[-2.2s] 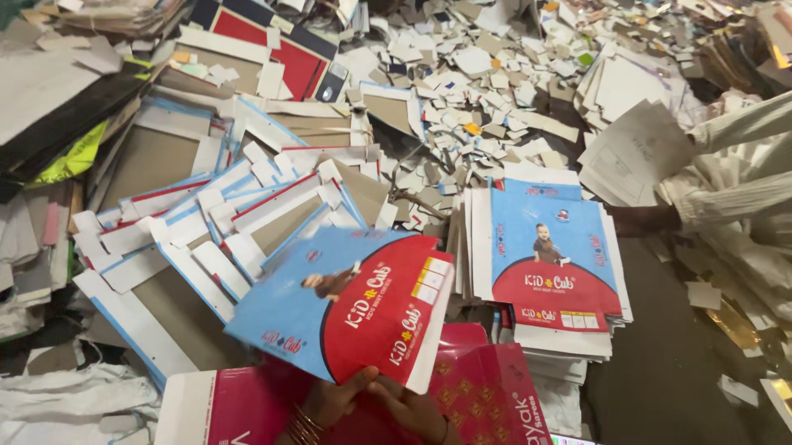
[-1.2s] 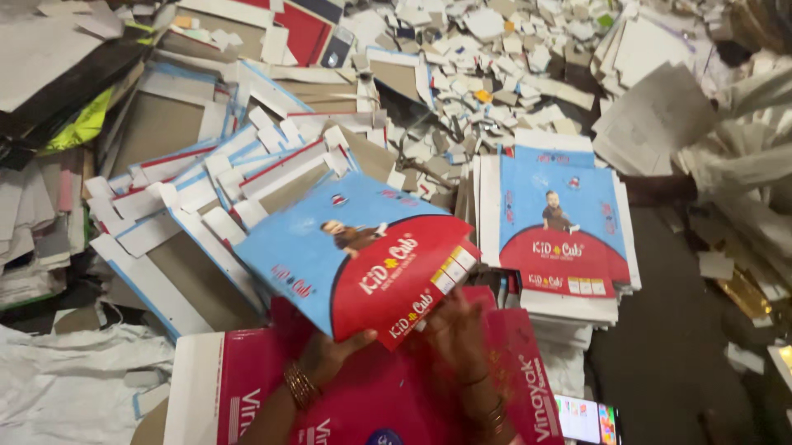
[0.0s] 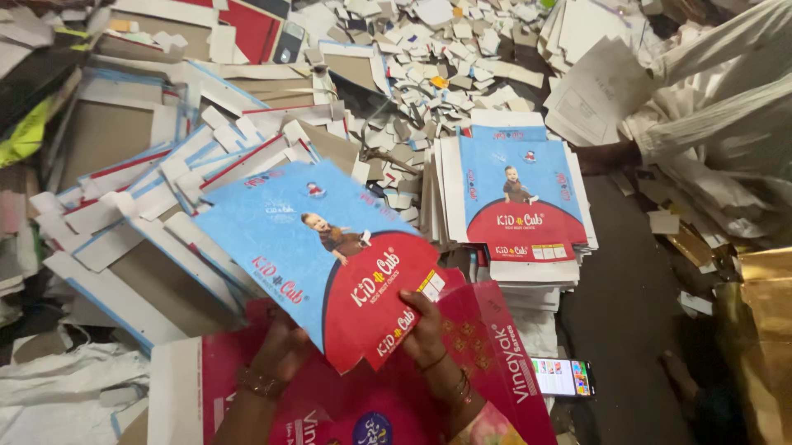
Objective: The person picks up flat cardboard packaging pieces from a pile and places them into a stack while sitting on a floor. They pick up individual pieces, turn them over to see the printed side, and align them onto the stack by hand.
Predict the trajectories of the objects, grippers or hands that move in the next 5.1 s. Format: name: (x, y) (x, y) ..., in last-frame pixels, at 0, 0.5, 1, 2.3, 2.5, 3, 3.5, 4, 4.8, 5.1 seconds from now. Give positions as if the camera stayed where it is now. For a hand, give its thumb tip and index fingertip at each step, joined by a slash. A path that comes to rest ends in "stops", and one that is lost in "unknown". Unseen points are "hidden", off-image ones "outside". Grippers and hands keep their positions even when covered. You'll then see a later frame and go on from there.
blue and red carton with baby print: (332, 260) (329, 230) (311, 220) (327, 300) (330, 305) (346, 346) (347, 351) (348, 339) (345, 253) (336, 282)
left hand: (308, 329)/(315, 290) (295, 299)/(299, 272) (271, 315)/(231, 293) (224, 333)/(212, 292) (227, 331)/(220, 296) (167, 344)/(249, 316) (275, 331)/(296, 338) (303, 332)/(297, 316) (264, 335)/(253, 308) (177, 381)/(242, 299)
right hand: (406, 294)/(392, 277) (420, 276)/(407, 262) (446, 275)/(423, 248) (433, 269)/(407, 260) (421, 277)/(427, 260) (457, 301)/(453, 293) (432, 300)/(419, 293) (436, 289)/(425, 274) (464, 286)/(462, 265) (457, 285)/(453, 270)

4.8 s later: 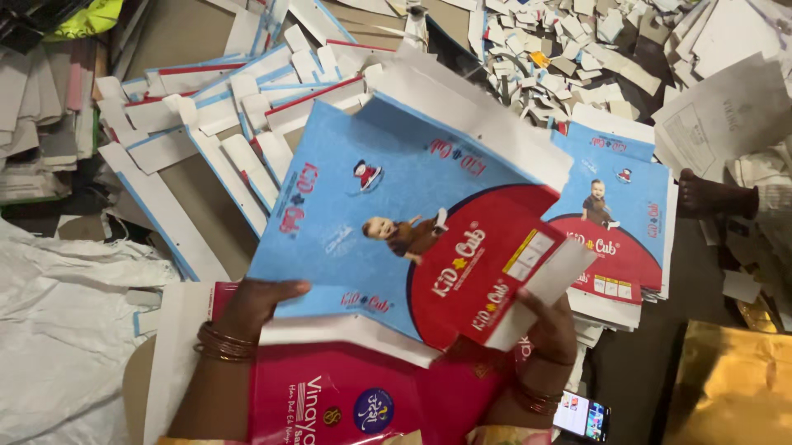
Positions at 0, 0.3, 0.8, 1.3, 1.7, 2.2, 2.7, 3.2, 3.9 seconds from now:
blue and red carton with baby print: (415, 222) (404, 255) (410, 242) (606, 197) (595, 198) stops
light blue carton with logo: (361, 191) (361, 191) (361, 191) (361, 191) (361, 191) (357, 191) (330, 130) (378, 155) (381, 235)
left hand: (307, 280)/(302, 248) (226, 311)/(300, 241) (256, 220)/(236, 202) (301, 236)/(308, 231) (320, 251)/(313, 238) (328, 232)/(302, 221) (291, 208)/(295, 200) (333, 245)/(340, 242) (335, 253)/(362, 246)
right hand: (523, 293)/(526, 270) (515, 290)/(514, 272) (554, 289)/(537, 274) (602, 276)/(632, 274) (602, 284)/(641, 307) (401, 284)/(398, 260) (395, 281)/(399, 257) (400, 269)/(393, 281) (418, 251)/(413, 241)

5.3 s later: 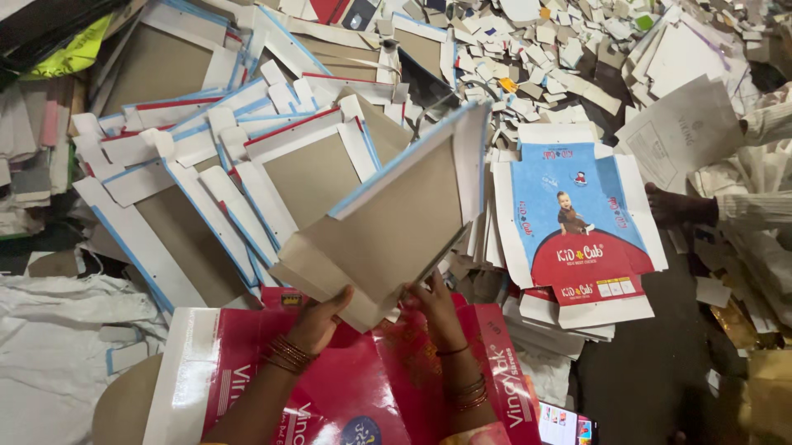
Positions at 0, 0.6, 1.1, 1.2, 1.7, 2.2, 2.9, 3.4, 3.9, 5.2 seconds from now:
light blue carton with logo: (390, 222) (344, 238) (328, 246) (329, 249) (332, 246) (330, 252) (351, 260) (372, 228) (357, 220) (321, 217)
left hand: (344, 290)/(347, 273) (378, 333)/(383, 302) (364, 300)/(363, 290) (364, 299)/(360, 287) (353, 303)/(356, 291) (348, 303)/(338, 286) (358, 326)/(359, 309) (350, 329)/(355, 313) (289, 278)/(292, 265) (317, 281)/(339, 279)
right hand: (412, 282)/(415, 270) (410, 289)/(413, 282) (385, 287)/(419, 258) (395, 280)/(435, 259) (429, 273)/(443, 257) (428, 272)/(442, 260) (438, 270)/(428, 259) (429, 265)/(426, 262) (443, 275)/(437, 291) (440, 272)/(448, 259)

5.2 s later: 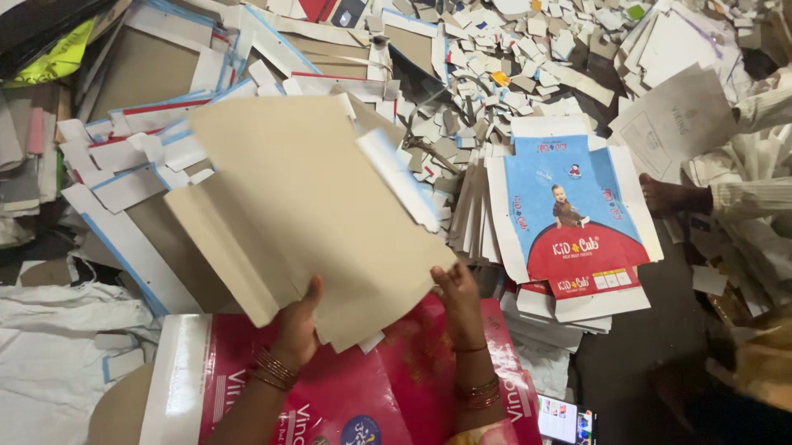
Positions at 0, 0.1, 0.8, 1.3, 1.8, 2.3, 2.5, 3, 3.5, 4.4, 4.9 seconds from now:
light blue carton with logo: (316, 216) (345, 223) (336, 193) (407, 216) (364, 192) (321, 181) (327, 169) (407, 194) (311, 187) (319, 225) (399, 176)
left hand: (314, 281)/(336, 278) (322, 285)/(341, 291) (343, 294)/(342, 274) (371, 320)/(373, 300) (353, 298)/(361, 296) (306, 277)/(300, 259) (315, 279)/(307, 269) (320, 284)/(319, 284) (317, 284)/(298, 273) (307, 299)/(313, 277) (270, 258)/(281, 242)
right hand: (437, 268)/(445, 254) (442, 266)/(468, 246) (405, 283)/(408, 261) (411, 279)/(429, 249) (425, 275)/(422, 273) (404, 297)/(405, 293) (409, 288)/(408, 270) (406, 277)/(425, 245) (389, 294)/(386, 279) (425, 291)/(427, 269) (482, 274)/(501, 257)

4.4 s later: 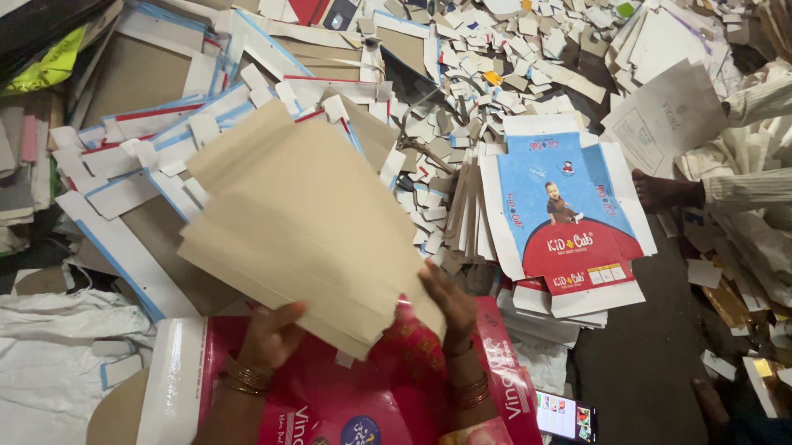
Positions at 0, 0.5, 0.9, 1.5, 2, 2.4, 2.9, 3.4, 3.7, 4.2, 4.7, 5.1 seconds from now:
light blue carton with logo: (309, 229) (390, 179) (346, 243) (362, 257) (365, 256) (553, 181) (575, 215) (572, 214) (571, 223) (560, 212) (563, 224) (563, 224)
left hand: (299, 303)/(305, 281) (262, 263)/(272, 246) (168, 278)/(224, 239) (234, 252)/(193, 223) (219, 260)/(187, 244) (343, 312)/(342, 300) (335, 318)/(333, 291) (336, 317)/(332, 289) (336, 316)/(332, 289) (334, 314)/(333, 292) (331, 307)/(337, 295) (339, 305)/(341, 300)
right hand: (416, 292)/(418, 270) (474, 274)/(492, 257) (465, 288)/(466, 275) (480, 289)/(481, 266) (484, 290)/(487, 268) (585, 263)/(590, 256) (634, 287)/(646, 283) (603, 292)/(616, 295) (612, 298)/(613, 305) (560, 290)/(564, 288) (611, 364)/(626, 352) (531, 412)/(541, 397)

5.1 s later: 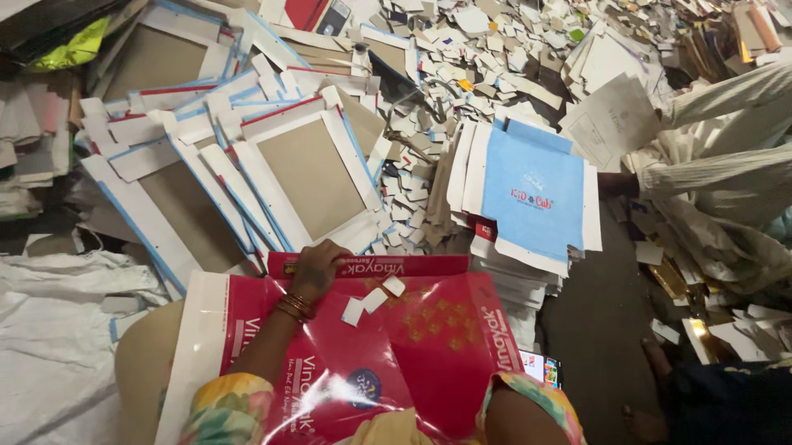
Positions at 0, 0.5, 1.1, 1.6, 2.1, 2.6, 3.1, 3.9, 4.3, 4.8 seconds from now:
carton with red and blue edges: (311, 179) (311, 179) (311, 179) (313, 183) (253, 144) (249, 159) (286, 155) (301, 180) (309, 180) (278, 184)
left hand: (346, 260)/(348, 256) (325, 249)/(328, 237) (292, 241)/(274, 233) (287, 231)/(267, 230) (249, 217)/(225, 210) (226, 223)/(209, 234) (255, 211)/(239, 209) (340, 249)/(333, 251) (347, 254)/(336, 253) (324, 240)/(320, 247)
right hand: (517, 301)/(523, 286) (375, 271)/(372, 253) (345, 287)/(345, 280) (345, 288)/(344, 277) (349, 286)/(346, 278) (347, 281)/(345, 275) (381, 241)/(370, 234) (349, 280)/(336, 282) (368, 262)/(356, 261) (456, 237)/(458, 222)

